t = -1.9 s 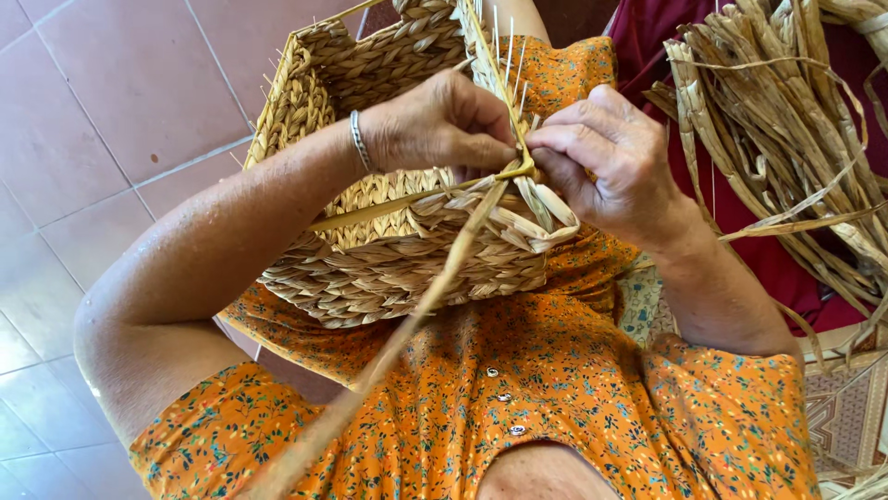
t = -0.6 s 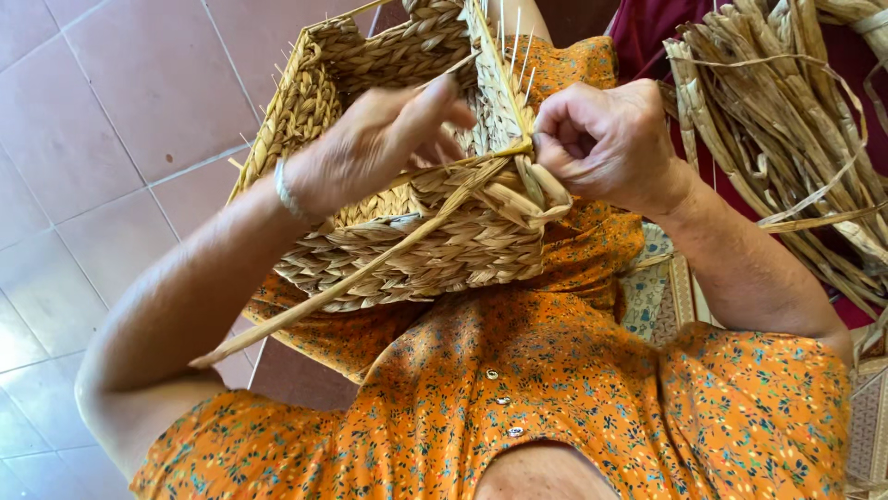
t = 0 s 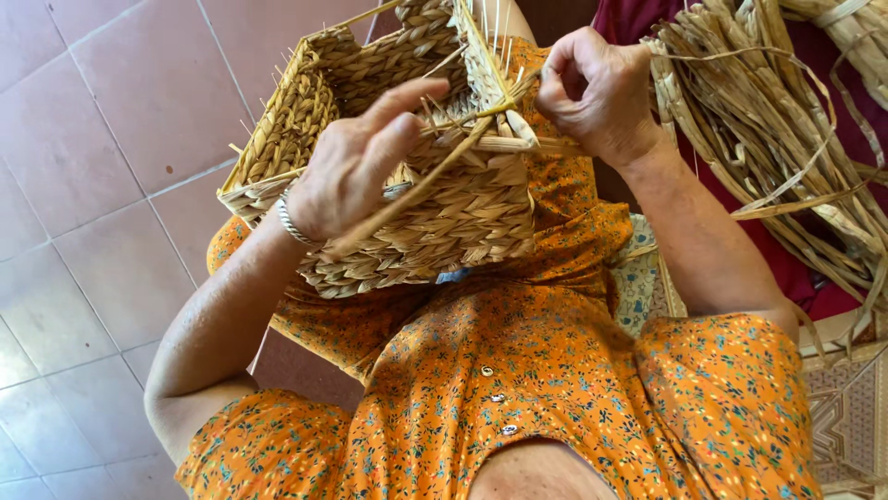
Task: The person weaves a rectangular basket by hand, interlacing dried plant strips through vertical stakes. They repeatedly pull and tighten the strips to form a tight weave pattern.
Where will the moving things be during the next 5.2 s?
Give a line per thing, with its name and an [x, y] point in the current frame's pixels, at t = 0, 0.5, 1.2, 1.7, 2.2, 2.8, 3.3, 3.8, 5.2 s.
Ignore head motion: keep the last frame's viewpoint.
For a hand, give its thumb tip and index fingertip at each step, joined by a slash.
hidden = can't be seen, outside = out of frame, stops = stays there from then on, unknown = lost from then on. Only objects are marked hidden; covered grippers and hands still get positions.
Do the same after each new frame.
woven rectangular basket: [395, 160] [379, 148] [365, 153] [379, 159] [368, 157] [370, 158] [370, 161] [377, 160] [374, 154]
dried plant strip: [416, 187] [538, 149] [555, 136] [557, 167] [562, 156] [556, 178] [568, 190] [564, 197] [581, 191]
left hand: [413, 129]/[449, 92] [497, 179]/[512, 134] [465, 128]/[456, 111] [401, 54]/[403, 12] [408, 120]/[404, 115] [447, 154]/[419, 136] [442, 157]/[418, 147] [443, 163]/[419, 145] [499, 169]/[505, 110]
right hand: [550, 64]/[558, 73] [512, 82]/[521, 83] [528, 13]/[532, 31] [507, 108]/[517, 83] [537, 57]/[559, 55] [494, 119]/[512, 110] [546, 113]/[566, 129] [526, 67]/[520, 56] [689, 77]/[699, 106]

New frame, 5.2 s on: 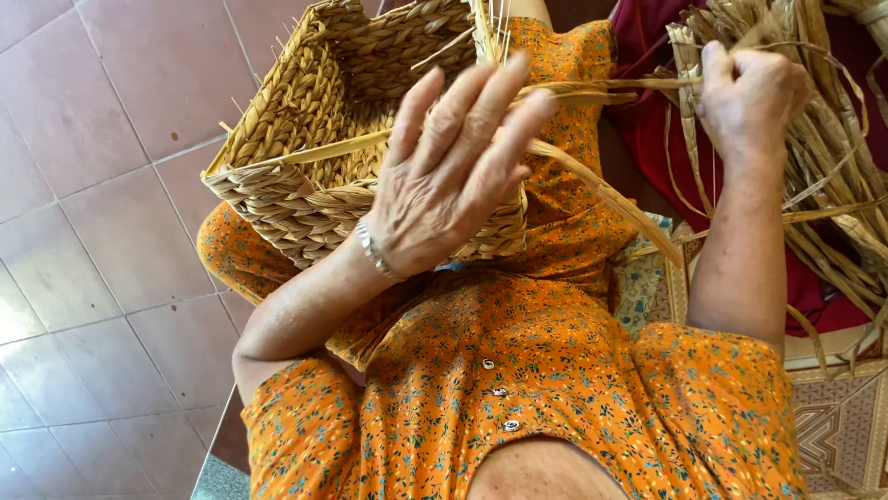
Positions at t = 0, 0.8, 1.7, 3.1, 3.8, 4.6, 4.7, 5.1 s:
woven rectangular basket: [375, 139] [324, 133] [386, 82] [274, 108] [312, 89] [306, 91] [307, 88] [338, 83]
dried plant strip: [604, 187] [434, 52] [386, 86] [342, 229] [381, 232] [369, 170] [359, 179] [391, 188]
left hand: [512, 157]/[525, 94] [287, 109]/[275, 106] [225, 147]/[220, 147] [229, 153]/[214, 152] [263, 135]/[249, 120] [251, 148]/[228, 135] [253, 162]/[233, 152] [259, 134]/[243, 127]
right hand: [715, 50]/[722, 83] outside outside [219, 146]/[225, 124] [267, 183]/[273, 163] [271, 121]/[270, 110] [270, 125]/[276, 110] [300, 134]/[325, 127]

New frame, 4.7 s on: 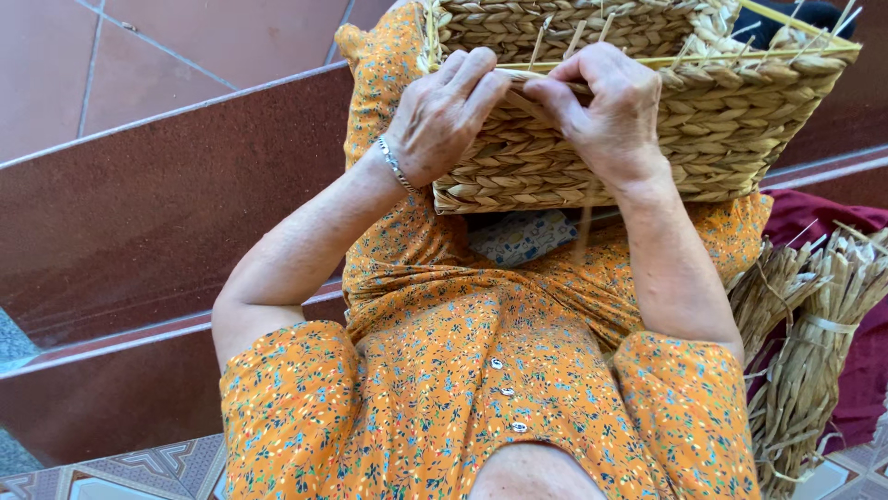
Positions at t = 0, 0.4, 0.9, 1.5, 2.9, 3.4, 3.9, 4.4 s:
woven rectangular basket: [631, 108] [633, 115] [639, 112] [653, 122] [638, 133] [589, 94] [595, 95] [630, 115]
dried plant strip: [588, 208] [582, 225] [621, 156] [573, 85] [560, 162] [515, 136] [518, 126] [562, 129]
left hand: [492, 98]/[498, 79] [498, 66]/[500, 52] [513, 74]/[530, 53] [523, 101]/[525, 89] [516, 51]/[532, 27] [459, 21]/[466, 3] [467, 22]/outside [510, 10]/outside
right hand: [538, 83]/[559, 80] [540, 108]/[558, 119] [547, 128]/[566, 119] [571, 86]/[605, 94] [735, 198]/[726, 205] [738, 253]/[737, 260] [725, 243]/[734, 248] [843, 226]/[834, 233]

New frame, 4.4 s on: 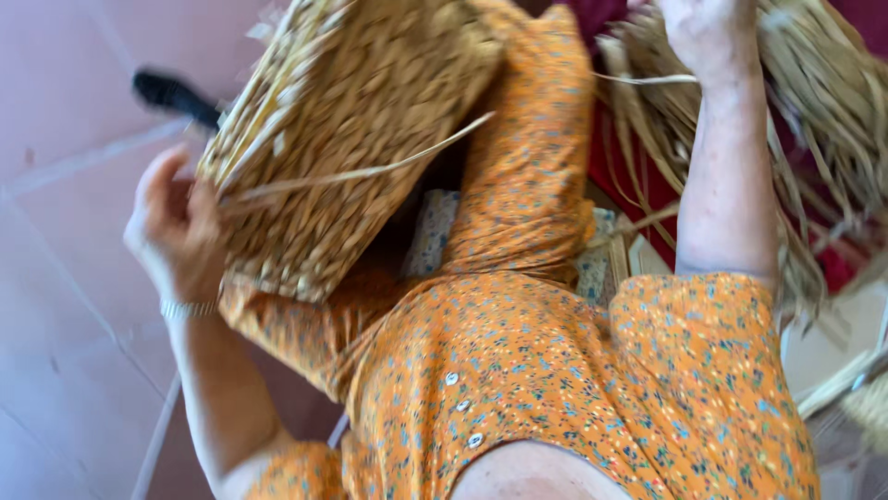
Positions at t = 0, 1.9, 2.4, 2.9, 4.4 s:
woven rectangular basket: [347, 139] [376, 156] [376, 156] [376, 156] [334, 163]
dried plant strip: [361, 171] [320, 228] [320, 228] [320, 228] hidden
dried plant strip: hidden [622, 193] hidden hidden [418, 93]
left hand: [200, 184]/[181, 159] [512, 168]/[523, 142] [507, 180]/[518, 158] [470, 202]/[471, 188] unknown
right hand: outside/[632, 5] [710, 166]/[714, 165] unknown

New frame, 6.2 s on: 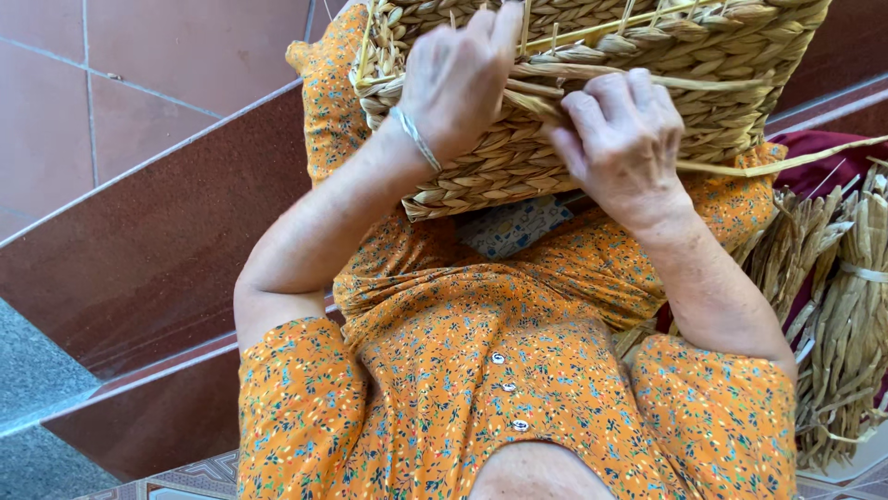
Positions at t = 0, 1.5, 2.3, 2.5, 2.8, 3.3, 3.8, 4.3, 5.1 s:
woven rectangular basket: [583, 97] [588, 101] [585, 106] [586, 106] [585, 107] [601, 130] [542, 98] [563, 96] [599, 99]
dried plant strip: [735, 169] [749, 126] [625, 124] [744, 158] [735, 153] [758, 169] [586, 93] [600, 92] [728, 129]
left hand: [494, 51]/[503, 30] [531, 43]/[537, 19] [559, 81]/outside [543, 73]/[550, 7] [537, 75]/[541, 59] [545, 43]/[547, 39] [430, 31]/[425, 33] [449, 37]/[448, 29] [522, 65]/[521, 66]
right hand: [549, 121]/[569, 108] [571, 118]/[601, 82] [597, 49]/[603, 45] [590, 64]/[605, 64] [571, 61]/[583, 60] [575, 65]/[619, 74] [771, 156]/[774, 164] [758, 179]/[767, 185] [578, 54]/[591, 53]

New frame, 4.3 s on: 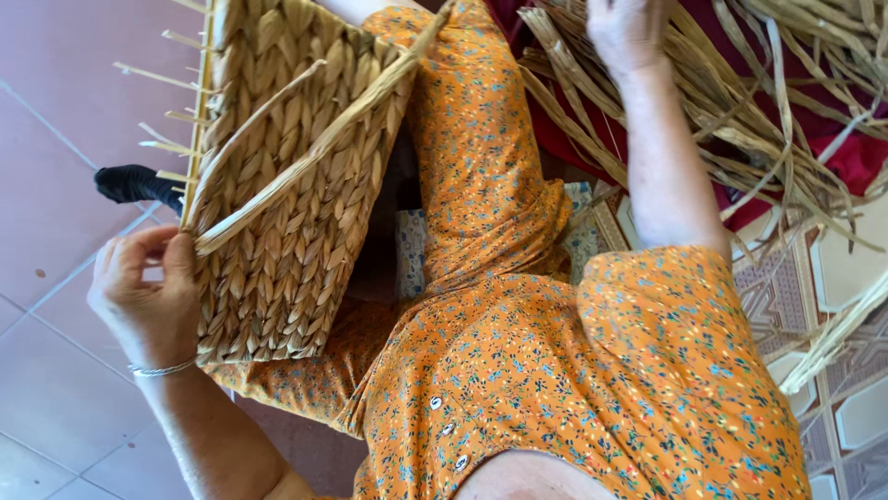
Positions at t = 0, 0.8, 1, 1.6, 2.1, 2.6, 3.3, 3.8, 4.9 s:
woven rectangular basket: [291, 181] [280, 178] [273, 181] [309, 165] [307, 167] [304, 167] [275, 180] [270, 179] [226, 207]
dried plant strip: [326, 142] [356, 105] [333, 123] [318, 151] [411, 97] [348, 185] [290, 206] [310, 219] [184, 216]
dried plant strip: hidden [350, 89] [318, 73] [346, 60] [364, 66] [338, 126] [281, 118] [272, 111] [243, 131]
left hand: [179, 241]/[172, 239] [244, 198]/[239, 202] [245, 210]/[231, 209] [248, 167]/[250, 161] [265, 167]/[266, 161] [269, 168]/[270, 168] [264, 181]/[263, 167] [261, 192]/[271, 167] unknown
right hand: [578, 8]/[589, 4] [234, 175]/[231, 172] [243, 180]/[246, 174] [355, 145]/[338, 129] [580, 43]/[563, 33] [331, 165]/[327, 154] [263, 211]/[247, 193] [261, 220]/[252, 208] [253, 233]/[225, 198]

